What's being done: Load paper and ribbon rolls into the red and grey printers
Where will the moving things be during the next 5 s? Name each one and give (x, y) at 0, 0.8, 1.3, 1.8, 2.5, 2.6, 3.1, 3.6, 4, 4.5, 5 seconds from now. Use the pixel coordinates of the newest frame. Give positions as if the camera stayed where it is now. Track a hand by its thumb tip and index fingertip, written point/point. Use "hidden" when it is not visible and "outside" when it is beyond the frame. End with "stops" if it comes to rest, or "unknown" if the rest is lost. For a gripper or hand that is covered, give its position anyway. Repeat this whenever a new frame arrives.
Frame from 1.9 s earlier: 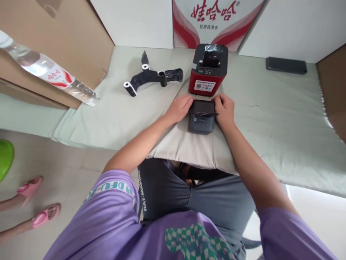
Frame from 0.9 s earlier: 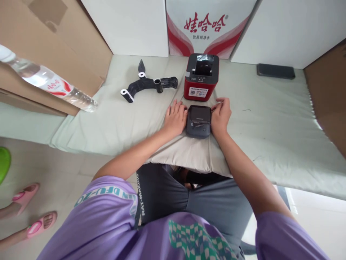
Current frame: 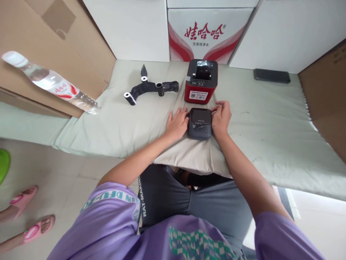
black roll with white core: hidden hidden hidden hidden hidden hidden hidden hidden (201, 116) (202, 113) (137, 100)
left hand: (186, 117)/(190, 114) (186, 114)/(189, 116) (186, 115)/(188, 116) (186, 117)/(188, 118) (185, 114)/(189, 116) (184, 114)/(189, 117) (184, 115)/(187, 120) (190, 116)/(192, 116) (196, 115)/(199, 117) (198, 117)/(201, 113) (146, 100)/(139, 98)
right hand: (220, 103)/(216, 105) (219, 102)/(215, 105) (218, 101)/(213, 105) (214, 111)/(209, 113) (213, 111)/(211, 110) (212, 112)/(211, 109) (208, 119)/(204, 107) (214, 101)/(207, 110) (210, 103)/(206, 111) (210, 104)/(205, 109) (210, 104)/(205, 108)

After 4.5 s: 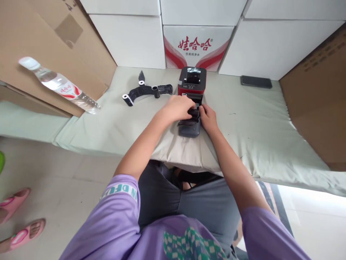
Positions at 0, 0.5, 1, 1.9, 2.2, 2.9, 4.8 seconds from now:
black roll with white core: (192, 113) (134, 101) (129, 110) stops
black roll with white core: (128, 100) (128, 100) (128, 100) (114, 85) (142, 95) (193, 115) hidden
left hand: (189, 116)/(191, 112) (142, 101)/(136, 99) (136, 109)/(125, 101) (126, 82)/(122, 91) unknown
right hand: (199, 104)/(196, 109) (200, 104)/(197, 109) (200, 104)/(197, 108) (202, 102)/(199, 107) (203, 102)/(199, 108) (203, 103)/(198, 101) (194, 117)/(193, 106)

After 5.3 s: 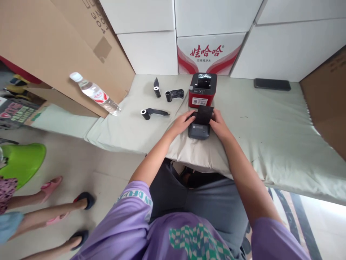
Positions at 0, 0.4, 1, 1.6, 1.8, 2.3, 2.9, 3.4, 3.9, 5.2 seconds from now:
small grey printer: (200, 126) (199, 127) (226, 104) (226, 100) stops
red printer with black lid: (202, 90) (202, 90) (202, 90) (202, 90) (202, 91) (202, 91) (199, 94) (200, 95) (198, 109) (198, 110)
left hand: (195, 117)/(198, 112) (189, 115)/(193, 113) (190, 116)/(194, 115) (189, 116)/(191, 112) (190, 108)/(188, 100) (201, 102)/(192, 87) (191, 98)/(189, 91) (194, 100)/(191, 89) (191, 116)/(189, 104) (184, 113)/(188, 110)
right hand: (204, 118)/(206, 110) (188, 135)/(211, 122) (215, 113)/(237, 102) (211, 101)/(227, 88) (201, 102)/(215, 89) (199, 102)/(212, 89) (197, 105)/(209, 94) (196, 108)/(212, 93) (195, 123)/(211, 107) (224, 109)/(219, 106)

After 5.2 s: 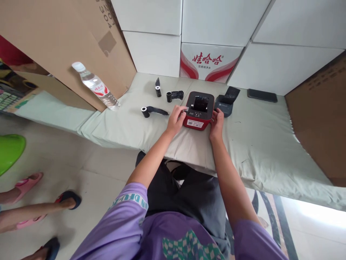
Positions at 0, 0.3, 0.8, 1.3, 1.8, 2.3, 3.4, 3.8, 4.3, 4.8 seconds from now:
left hand: (185, 113)/(187, 111) (185, 113)/(189, 111) (182, 112)/(188, 110) (184, 112)/(189, 110) (184, 112)/(188, 110) (184, 112)/(188, 111) (183, 109)/(188, 111) (183, 108)/(187, 107) (192, 106)/(196, 105) (194, 103)/(198, 100)
right hand: (221, 113)/(216, 110) (220, 113)/(215, 111) (218, 113)/(213, 111) (216, 113)/(213, 112) (214, 113)/(212, 112) stops

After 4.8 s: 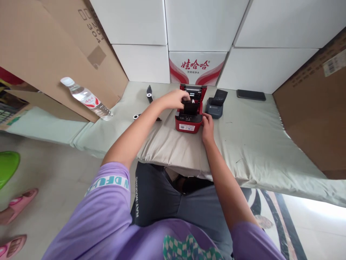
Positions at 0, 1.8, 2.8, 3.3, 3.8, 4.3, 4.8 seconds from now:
right hand: (203, 115)/(202, 114) (204, 115)/(202, 115) (204, 114)/(202, 114) (208, 96)/(209, 93) (203, 102)/(202, 102) (201, 106)/(201, 99) (200, 111)/(201, 97)

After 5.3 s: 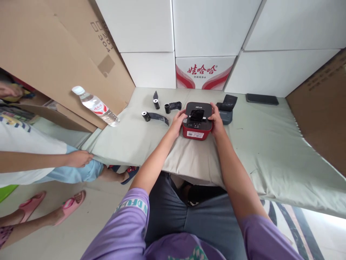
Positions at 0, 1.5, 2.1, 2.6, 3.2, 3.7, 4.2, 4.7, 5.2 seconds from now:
small grey printer: (225, 114) (225, 114) (223, 113) (220, 109) (199, 116) (193, 123) (194, 127) (195, 127) (199, 127)
red printer with black lid: (197, 121) (199, 97) stops
left hand: (186, 115)/(187, 110) (188, 93)/(194, 91) (200, 107)/(190, 98) (197, 113)/(189, 103) (185, 114)/(189, 114) (185, 112)/(188, 116) (186, 114)/(190, 118) (186, 117)/(190, 117) (187, 119)/(189, 117)
right hand: (208, 118)/(209, 104) (195, 105)/(208, 92) (216, 117)/(236, 108) (211, 117)/(234, 102) (192, 126)/(211, 108) (184, 132)/(204, 112) (201, 116)/(207, 109) (211, 111)/(204, 111) (223, 110)/(213, 113)

